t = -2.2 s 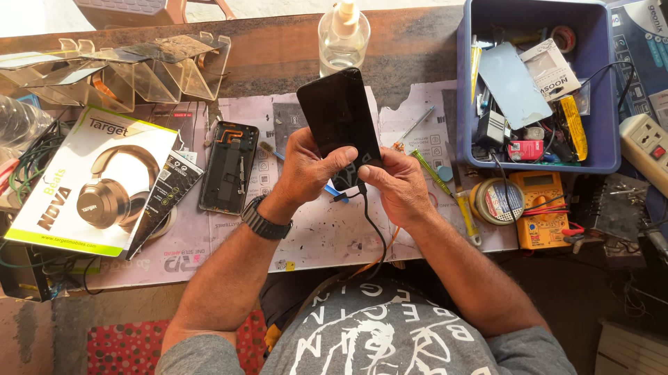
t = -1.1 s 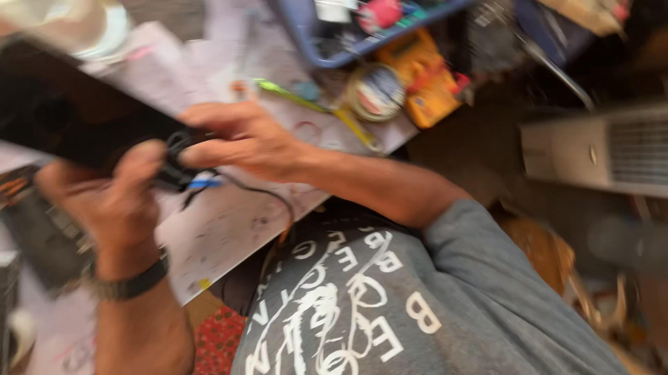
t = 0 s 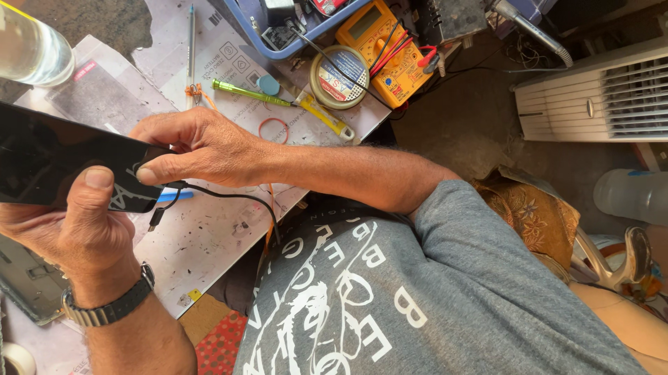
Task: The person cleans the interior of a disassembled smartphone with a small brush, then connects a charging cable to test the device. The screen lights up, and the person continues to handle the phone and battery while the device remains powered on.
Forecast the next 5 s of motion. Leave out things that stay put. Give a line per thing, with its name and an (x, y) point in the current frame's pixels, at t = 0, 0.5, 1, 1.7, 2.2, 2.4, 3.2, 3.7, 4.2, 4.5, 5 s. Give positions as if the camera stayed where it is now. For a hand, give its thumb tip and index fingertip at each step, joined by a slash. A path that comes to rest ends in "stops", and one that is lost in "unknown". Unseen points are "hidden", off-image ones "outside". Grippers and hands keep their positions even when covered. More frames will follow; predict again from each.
black smartphone: (68, 158) (63, 150) (37, 139) (56, 136) (57, 136) (59, 136) (60, 145) (65, 145) (65, 143) (60, 139) (58, 139)
black charging cable: (246, 197) (244, 196) (237, 195) (225, 215) stops
left hand: (105, 172)/(71, 151) (106, 167)/(76, 147) (125, 166)/(110, 158) (115, 161)/(107, 147) stops
right hand: (148, 179)/(130, 166) (154, 176)/(136, 166) (160, 168)/(143, 154) (151, 170)/(131, 153) (152, 169)/(133, 152) (153, 169)/(135, 152) (150, 172)/(133, 159) (153, 172)/(135, 156) (153, 172)/(139, 158) (150, 170)/(133, 155) (151, 171)/(134, 154)

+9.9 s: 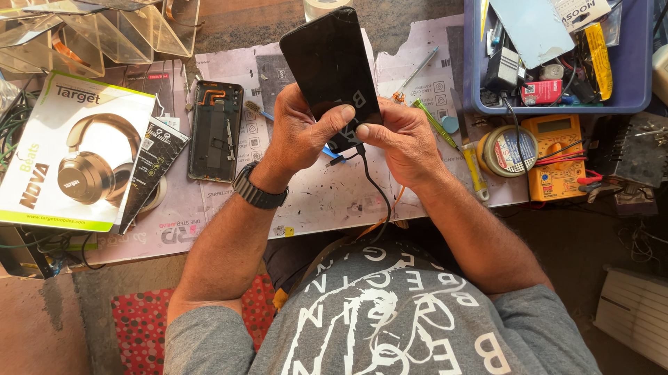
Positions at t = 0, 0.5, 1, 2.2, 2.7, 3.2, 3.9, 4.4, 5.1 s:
black smartphone: (331, 75) (331, 75) (331, 75) (313, 102) (317, 100) stops
black charging cable: (382, 192) (382, 193) (382, 194) (340, 208) (345, 199) (343, 199) (344, 199) stops
left hand: (349, 111)/(350, 102) (350, 111)/(351, 103) (348, 112)/(349, 103) (306, 92)/(327, 87) (315, 91)/(331, 91) (316, 91)/(327, 86) (320, 92)/(333, 84) stops
right hand: (363, 132)/(355, 112) (363, 133)/(354, 114) (363, 133)/(354, 114) (337, 94)/(331, 95) (344, 96)/(340, 100) (346, 96)/(342, 99) (346, 96)/(345, 100) (347, 99)/(347, 102) (348, 102)/(349, 103)

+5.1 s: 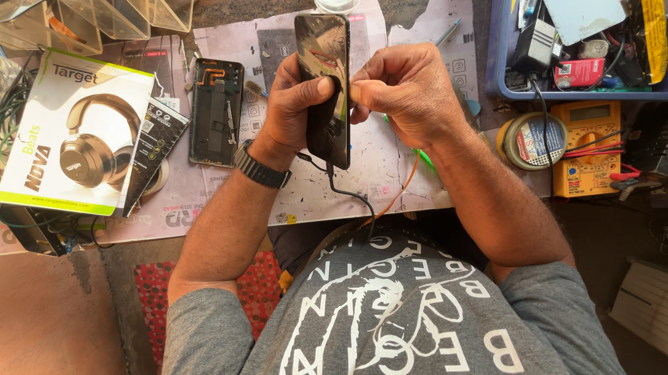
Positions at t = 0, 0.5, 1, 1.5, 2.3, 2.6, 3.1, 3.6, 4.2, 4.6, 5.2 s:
black charging cable: (351, 194) (347, 194) (338, 201) (331, 206) stops
left hand: (326, 81)/(344, 70) (326, 84)/(342, 74) (324, 85)/(338, 66) (317, 91)/(337, 70) stops

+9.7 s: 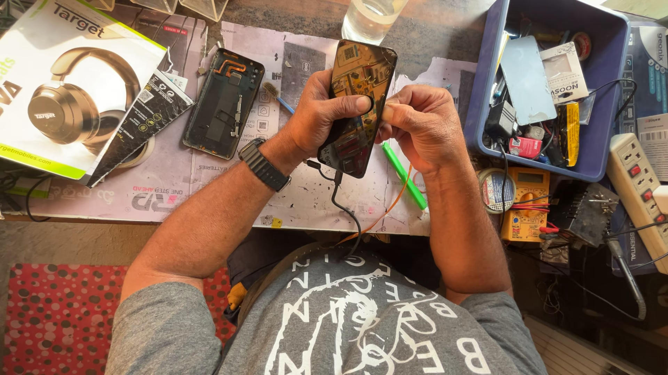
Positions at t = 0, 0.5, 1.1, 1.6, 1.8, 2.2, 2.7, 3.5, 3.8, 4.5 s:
black smartphone: (356, 107) (357, 108) (358, 108) (357, 108) (357, 110) (365, 120) (364, 116) (303, 152) (324, 142) hidden
black charging cable: (343, 209) (344, 209) (344, 210) (344, 210) (344, 211) (349, 217) (357, 210) (332, 229) (338, 225) (314, 210)
bright green pen-shaped tool: (404, 175) (404, 175) (404, 175) (404, 175) (404, 175) (404, 175) (411, 177) (466, 178) (447, 162) (472, 190)
left hand: (367, 100)/(375, 87) (368, 102)/(376, 90) (367, 103)/(376, 92) (367, 103)/(375, 91) (368, 103)/(376, 93) (375, 109)/(383, 98) (362, 91)/(354, 98) (298, 119)/(291, 129) (312, 116)/(303, 128) (350, 120)/(347, 128)
right hand: (391, 107)/(395, 115) (393, 106)/(395, 115) (392, 108)/(393, 116) (392, 109)/(394, 116) (391, 110)/(393, 116) (402, 108)/(401, 114) (414, 192)/(423, 185) (458, 186)/(475, 192) (454, 173)/(465, 187) (431, 220)/(458, 204)

